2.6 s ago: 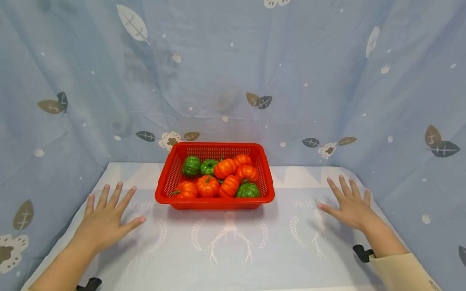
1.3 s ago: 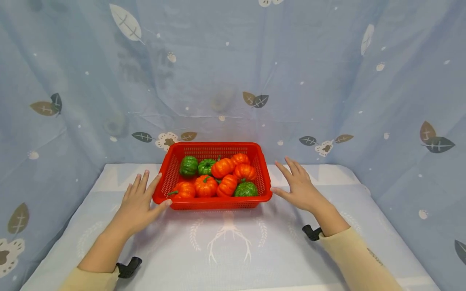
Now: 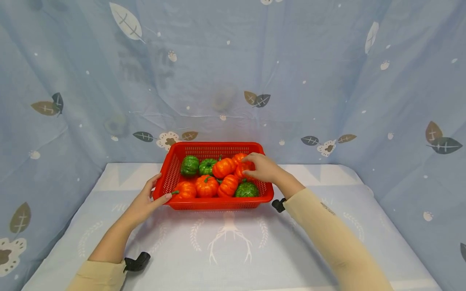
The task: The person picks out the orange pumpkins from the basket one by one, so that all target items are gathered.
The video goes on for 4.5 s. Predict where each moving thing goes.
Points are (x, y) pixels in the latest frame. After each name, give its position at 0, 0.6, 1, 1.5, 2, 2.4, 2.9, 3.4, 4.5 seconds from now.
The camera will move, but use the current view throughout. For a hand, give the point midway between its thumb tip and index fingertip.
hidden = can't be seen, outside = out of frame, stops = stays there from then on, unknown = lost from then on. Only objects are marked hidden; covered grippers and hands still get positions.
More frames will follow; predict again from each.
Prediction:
small orange pumpkin: (242, 172) (244, 171) (244, 171) (248, 168) (267, 158) (284, 162) (285, 169) stops
right hand: (240, 169) (239, 171) (239, 172) (244, 164) (268, 156) (285, 159) (287, 164) (288, 163) (290, 167)

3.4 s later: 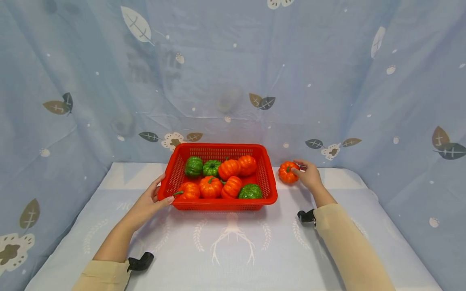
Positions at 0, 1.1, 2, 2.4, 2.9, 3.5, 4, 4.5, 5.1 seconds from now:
right hand: (291, 166) (293, 170) (297, 167) (287, 165) (258, 161) (230, 162) (227, 162) (228, 163) (231, 158)

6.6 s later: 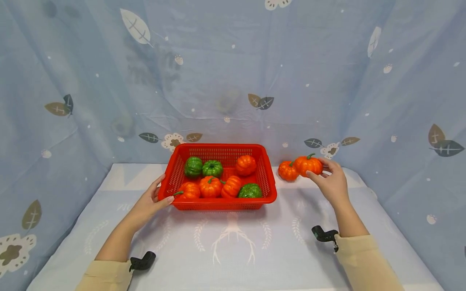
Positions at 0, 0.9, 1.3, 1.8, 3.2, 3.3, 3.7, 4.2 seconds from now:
right hand: (312, 164) (317, 172) (314, 173) (314, 173) (286, 161) (278, 161) (254, 159) (241, 157)

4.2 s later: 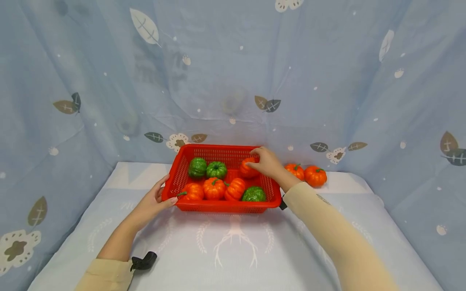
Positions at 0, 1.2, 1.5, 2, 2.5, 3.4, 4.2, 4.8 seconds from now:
small orange pumpkin: (249, 168) (248, 168) (250, 168) (256, 168) (272, 169) (334, 176) (345, 174) (340, 175)
right hand: (246, 159) (246, 165) (248, 165) (255, 165) (275, 166) (338, 174) (350, 172) (343, 174)

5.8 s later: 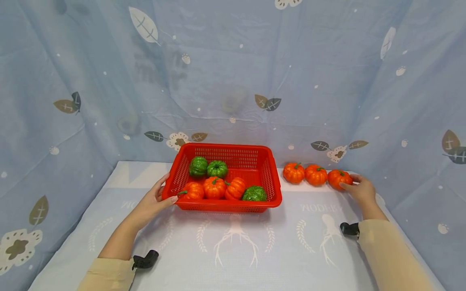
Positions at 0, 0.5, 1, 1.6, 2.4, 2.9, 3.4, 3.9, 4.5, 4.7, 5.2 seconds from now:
right hand: (345, 180) (342, 179) (343, 179) (343, 176) (319, 177) (283, 178) (255, 178) (237, 179) (231, 182) stops

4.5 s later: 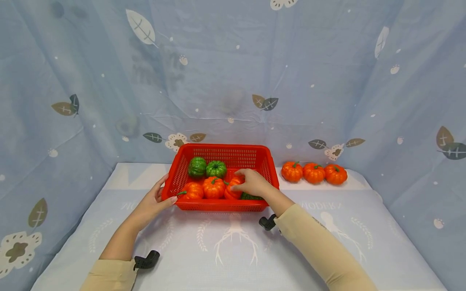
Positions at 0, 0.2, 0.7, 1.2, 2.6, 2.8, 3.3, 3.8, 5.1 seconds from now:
small orange pumpkin: (234, 188) (234, 188) (235, 187) (243, 181) (297, 183) (297, 187) stops
right hand: (230, 182) (231, 183) (232, 182) (244, 174) (302, 182) (301, 185) (302, 188) (304, 189) (305, 178)

